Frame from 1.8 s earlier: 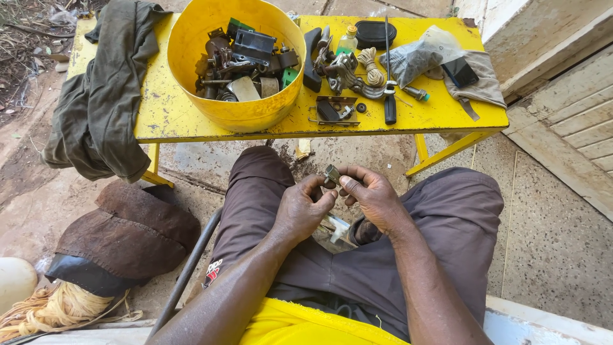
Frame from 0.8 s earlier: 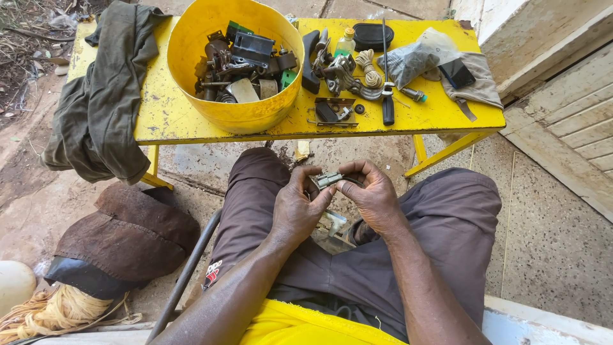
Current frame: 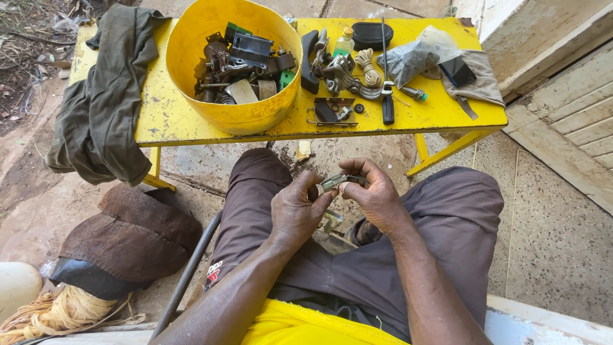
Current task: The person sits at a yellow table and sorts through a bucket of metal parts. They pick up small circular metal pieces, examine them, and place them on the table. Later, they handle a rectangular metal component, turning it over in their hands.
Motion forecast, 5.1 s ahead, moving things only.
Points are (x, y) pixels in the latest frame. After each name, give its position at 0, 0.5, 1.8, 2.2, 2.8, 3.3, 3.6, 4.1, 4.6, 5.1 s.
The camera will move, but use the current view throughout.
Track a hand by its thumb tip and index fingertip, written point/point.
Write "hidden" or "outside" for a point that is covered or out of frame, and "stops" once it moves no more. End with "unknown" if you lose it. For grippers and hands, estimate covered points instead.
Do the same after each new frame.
small dark metal block with wire: (333, 181) (323, 179) (364, 179) (350, 182) (304, 132) (256, 80) hidden hidden hidden hidden
silver rectangular metal frame: (330, 220) (329, 219) (327, 206) (322, 191) (337, 185) (316, 176) (317, 169) (312, 170) (322, 182) (325, 179)
left hand: (333, 191)/(321, 180) (326, 189)/(316, 172) (306, 165)/(325, 179) (310, 167)/(327, 174) (341, 202)/(339, 193) (327, 178)/(322, 181) (318, 166)/(324, 170) (305, 166)/(323, 164) (326, 180)/(325, 172) (329, 181)/(322, 171)
right hand: (342, 185)/(343, 165) (332, 188)/(333, 180) (368, 166)/(357, 163) (341, 176)/(339, 177) (357, 165)/(356, 161) (240, 87)/(244, 48) (306, 133)/(315, 115) (324, 199)/(329, 193) (348, 201)/(343, 196) (353, 195)/(342, 192)

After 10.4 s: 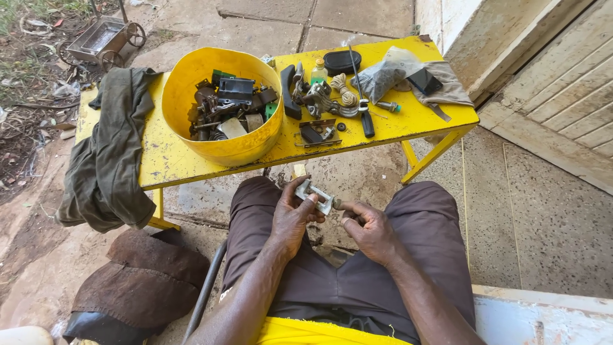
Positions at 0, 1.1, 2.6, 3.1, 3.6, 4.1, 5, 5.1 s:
left hand: (312, 196)/(306, 176) (317, 199)/(312, 177) (316, 198)/(312, 180) (318, 198)/(313, 190) (319, 198)/(319, 193) stops
right hand: (348, 219)/(337, 206) (341, 210)/(343, 202) (346, 205)/(340, 214) (340, 209)/(340, 209) (350, 204)/(344, 207) stops

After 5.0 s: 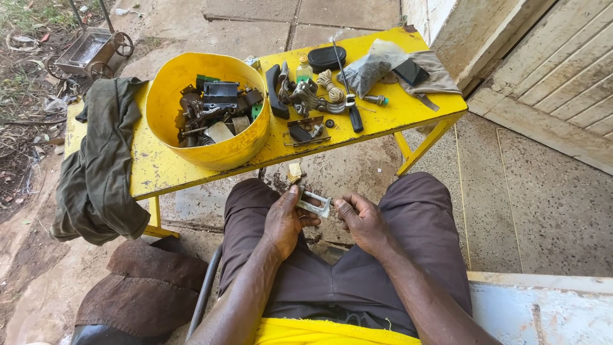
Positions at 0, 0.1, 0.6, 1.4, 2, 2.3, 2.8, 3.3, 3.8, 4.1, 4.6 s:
silver rectangular metal frame: (312, 202) (313, 202) (317, 205) (313, 202) (316, 207) (317, 208) (317, 200) (338, 204) (334, 204) (338, 199) (328, 198)
left hand: (295, 188)/(310, 192) (297, 188)/(310, 193) (300, 190)/(314, 194) (293, 189)/(308, 193) (300, 192)/(313, 198) (302, 193)/(315, 198) (292, 188)/(311, 192) (335, 220)/(334, 214) (337, 222)/(334, 217) (334, 218)/(332, 208) (323, 204)/(317, 192)
right hand: (339, 200)/(334, 207) (341, 200)/(335, 207) (345, 200)/(334, 213) (347, 195)/(336, 208) (344, 197)/(335, 212) (342, 200)/(335, 217) (329, 205)/(328, 208) (343, 200)/(341, 181) (338, 199)/(333, 194) (340, 196)/(337, 190) (343, 199)/(340, 187)

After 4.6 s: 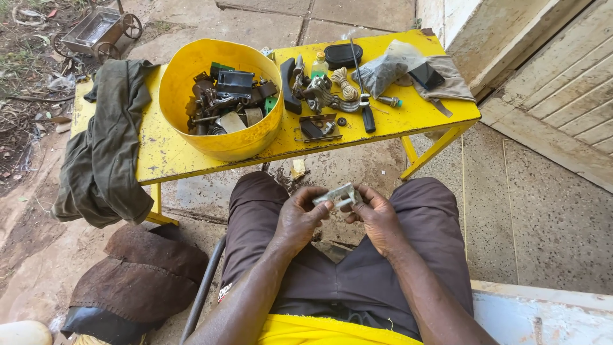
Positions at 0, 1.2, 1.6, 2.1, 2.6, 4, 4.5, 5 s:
left hand: (331, 204)/(325, 191) (332, 206)/(327, 196) (336, 207)/(333, 202) (339, 216)/(333, 208) (333, 203)/(332, 195) (335, 207)/(336, 202) (327, 203)/(328, 199) (326, 203)/(325, 198)
right hand: (351, 200)/(348, 187) (347, 201)/(348, 183) (348, 201)/(351, 182) (348, 206)/(343, 188) (344, 203)/(342, 191) (352, 191)/(348, 185) (404, 85)/(404, 85) (409, 58)/(416, 59)

